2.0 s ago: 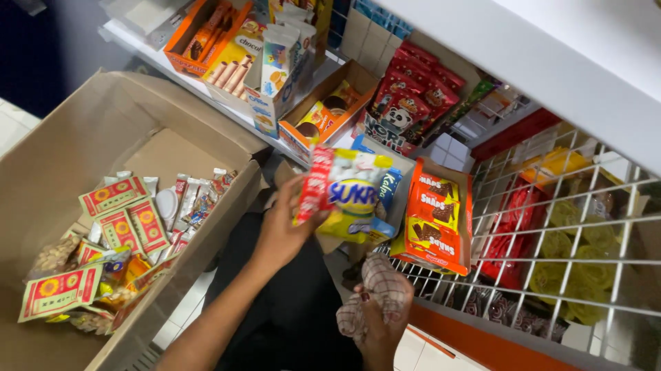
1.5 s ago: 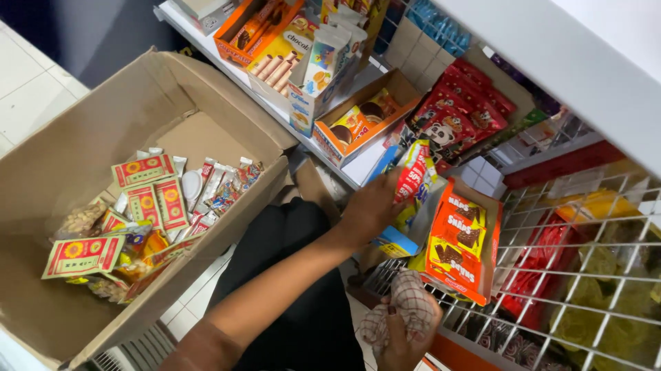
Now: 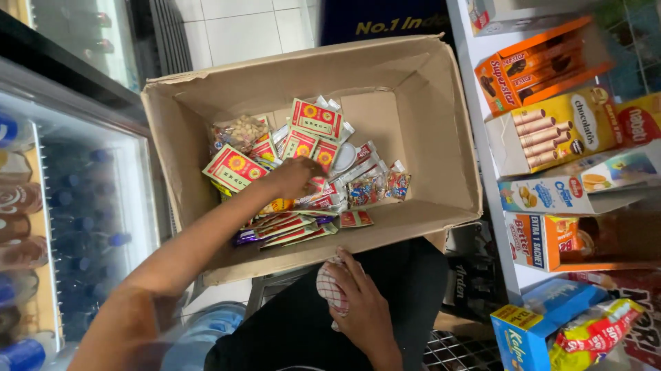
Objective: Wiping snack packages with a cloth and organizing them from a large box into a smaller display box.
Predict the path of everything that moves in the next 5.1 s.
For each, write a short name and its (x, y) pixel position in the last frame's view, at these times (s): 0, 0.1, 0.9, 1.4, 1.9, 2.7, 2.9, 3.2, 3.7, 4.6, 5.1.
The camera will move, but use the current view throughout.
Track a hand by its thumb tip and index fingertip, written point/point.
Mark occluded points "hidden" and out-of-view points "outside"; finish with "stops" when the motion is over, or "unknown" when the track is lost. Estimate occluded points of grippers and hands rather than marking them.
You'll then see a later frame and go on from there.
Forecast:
red and white checkered cloth: (334, 286) (336, 288) (408, 330) (425, 360) outside outside outside outside outside outside outside
long white wafer stick pack with red label: hidden hidden hidden (390, 157) (374, 326) (296, 340) (296, 338) (337, 323) (369, 307) (387, 330) (401, 325)
left hand: (310, 193)/(324, 176) (339, 176)/(348, 167) (366, 165)/(369, 146) (405, 154)/(402, 140) (389, 272)/(405, 247) (278, 312)/(303, 263) (274, 314)/(308, 283) (320, 348)/(321, 294) (348, 312)/(365, 293) (385, 314)/(397, 312) (396, 300)/(416, 293)
right hand: (332, 307)/(330, 264) (335, 310)/(332, 268) (391, 356)/(413, 322) outside/(435, 351) outside outside outside outside/(365, 369) outside outside/(445, 364) outside/(440, 349)

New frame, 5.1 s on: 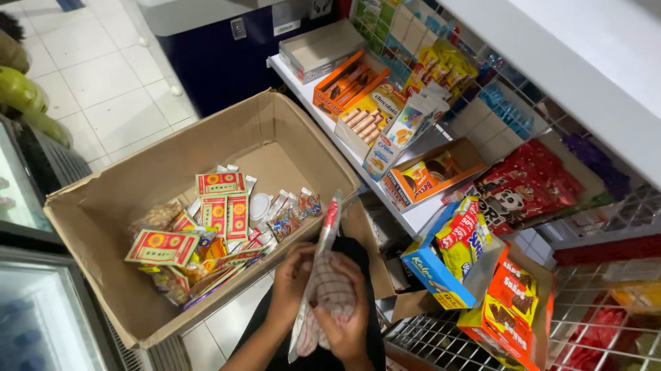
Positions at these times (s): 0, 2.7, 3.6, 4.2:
red and white checkered cloth: (330, 294) (443, 331) (346, 308) (394, 355)
long white wafer stick pack with red label: (315, 276) (409, 282) (312, 293) (324, 281)
shallow grey display box: (322, 49) (336, 264) (315, 315) (316, 298)
left hand: (301, 257)/(315, 247) (264, 281)/(263, 277) (258, 330)/(272, 316) (327, 333)/(329, 320)
right hand: (317, 305)/(333, 262) (455, 343)/(445, 329) (354, 317)/(348, 293) (381, 362)/(403, 331)

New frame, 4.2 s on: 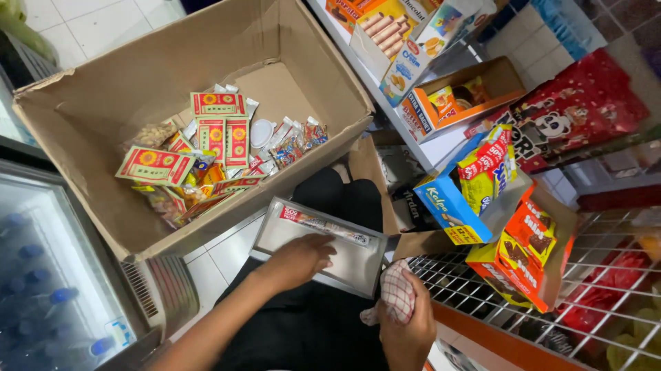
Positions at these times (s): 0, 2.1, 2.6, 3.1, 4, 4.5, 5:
red and white checkered cloth: (396, 293) hidden hidden hidden (341, 212) (349, 207) (315, 277)
long white wafer stick pack with red label: hidden hidden hidden (240, 38) (316, 236) (317, 234) (328, 228)
left hand: (327, 265)/(330, 253) (282, 128)/(280, 125) (279, 123)/(278, 121) (223, 22)/(226, 5) (320, 199)/(343, 188) (321, 192)/(340, 173) (323, 201)/(340, 180)

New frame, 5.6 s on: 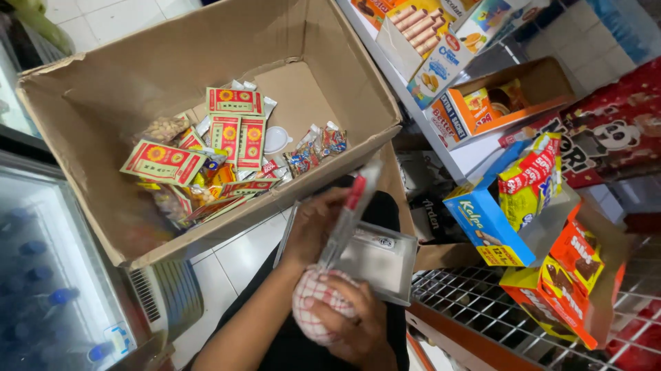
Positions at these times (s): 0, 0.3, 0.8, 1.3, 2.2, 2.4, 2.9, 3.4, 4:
red and white checkered cloth: (322, 303) (395, 228) (366, 260) (315, 328) (379, 250) (406, 227) (426, 316) (467, 327) (396, 317)
long white wafer stick pack with red label: (341, 232) (358, 255) (348, 252) (332, 227) (352, 263) (360, 255) (336, 213) (350, 255) (352, 250)
left hand: (321, 200)/(344, 185) (358, 223)/(376, 212) (351, 208)/(374, 194) (333, 189)/(344, 167) (373, 227)/(381, 215) (369, 216)/(381, 211) (333, 185)/(345, 169) (378, 263)/(393, 252) (364, 260)/(373, 254)
right hand: (314, 323)/(315, 301) (372, 244)/(398, 217) (352, 268)/(360, 248) (308, 338)/(306, 321) (369, 264)/(384, 238) (385, 239)/(409, 211) (411, 325)/(433, 294) (452, 329)/(485, 309) (386, 321)/(396, 288)

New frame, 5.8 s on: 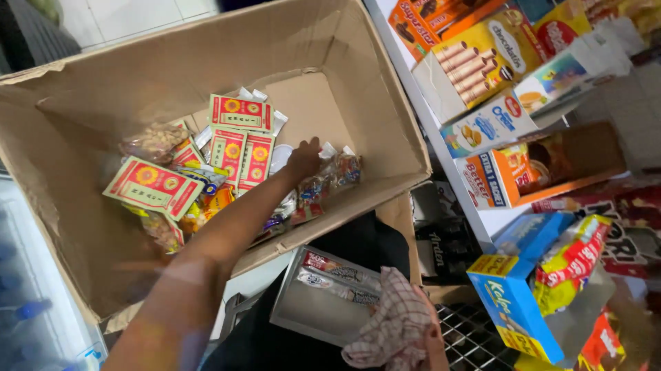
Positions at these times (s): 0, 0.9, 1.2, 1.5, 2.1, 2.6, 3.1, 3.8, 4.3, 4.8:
red and white checkered cloth: (396, 325) outside outside outside outside outside (440, 363) (436, 358) outside outside
long white wafer stick pack with red label: hidden (352, 361) (355, 370) (348, 365) (345, 350) (340, 347) outside (345, 352) (335, 354) (355, 316)
left hand: (322, 159)/(317, 146) (365, 291)/(401, 276) (364, 316)/(393, 275) (378, 323)/(403, 284) (365, 296)/(391, 263) (356, 284)/(375, 259) (381, 321)/(408, 304) (375, 305)/(392, 278) (379, 302)/(397, 283) (328, 278)/(348, 239)
right hand: (413, 360)/(418, 319) outside outside outside outside outside (393, 367)/(430, 362) (400, 362)/(442, 352) outside/(389, 370) outside

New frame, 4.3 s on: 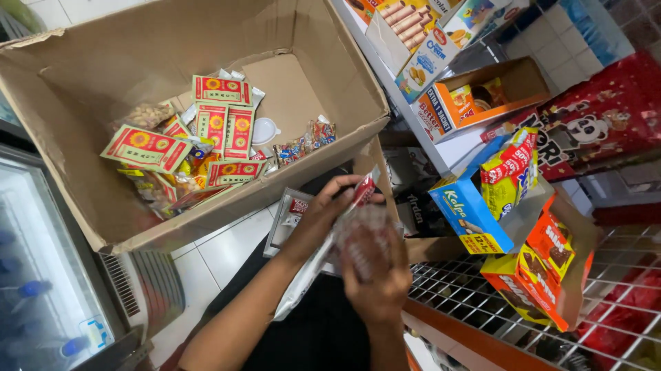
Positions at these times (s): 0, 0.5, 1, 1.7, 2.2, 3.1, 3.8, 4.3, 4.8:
red and white checkered cloth: (366, 241) (364, 271) (407, 255) (436, 275) (425, 270) (385, 261) (383, 250) (382, 245) (388, 246)
long white wafer stick pack with red label: (324, 249) (334, 212) (338, 225) (345, 242) (340, 246) (335, 242) (330, 251) stops
left hand: (351, 192)/(365, 182) (308, 173)/(321, 150) (304, 190)/(313, 171) (332, 230)/(330, 210) (307, 243)/(320, 226) (312, 235)/(320, 224) (280, 205)/(286, 190) (270, 149)/(274, 148) (239, 134)/(239, 133)
right hand: (345, 250)/(361, 225) (348, 287)/(363, 255) (387, 267)/(413, 241) (418, 278)/(446, 257) (408, 274)/(434, 250) (369, 271)/(386, 241) unknown

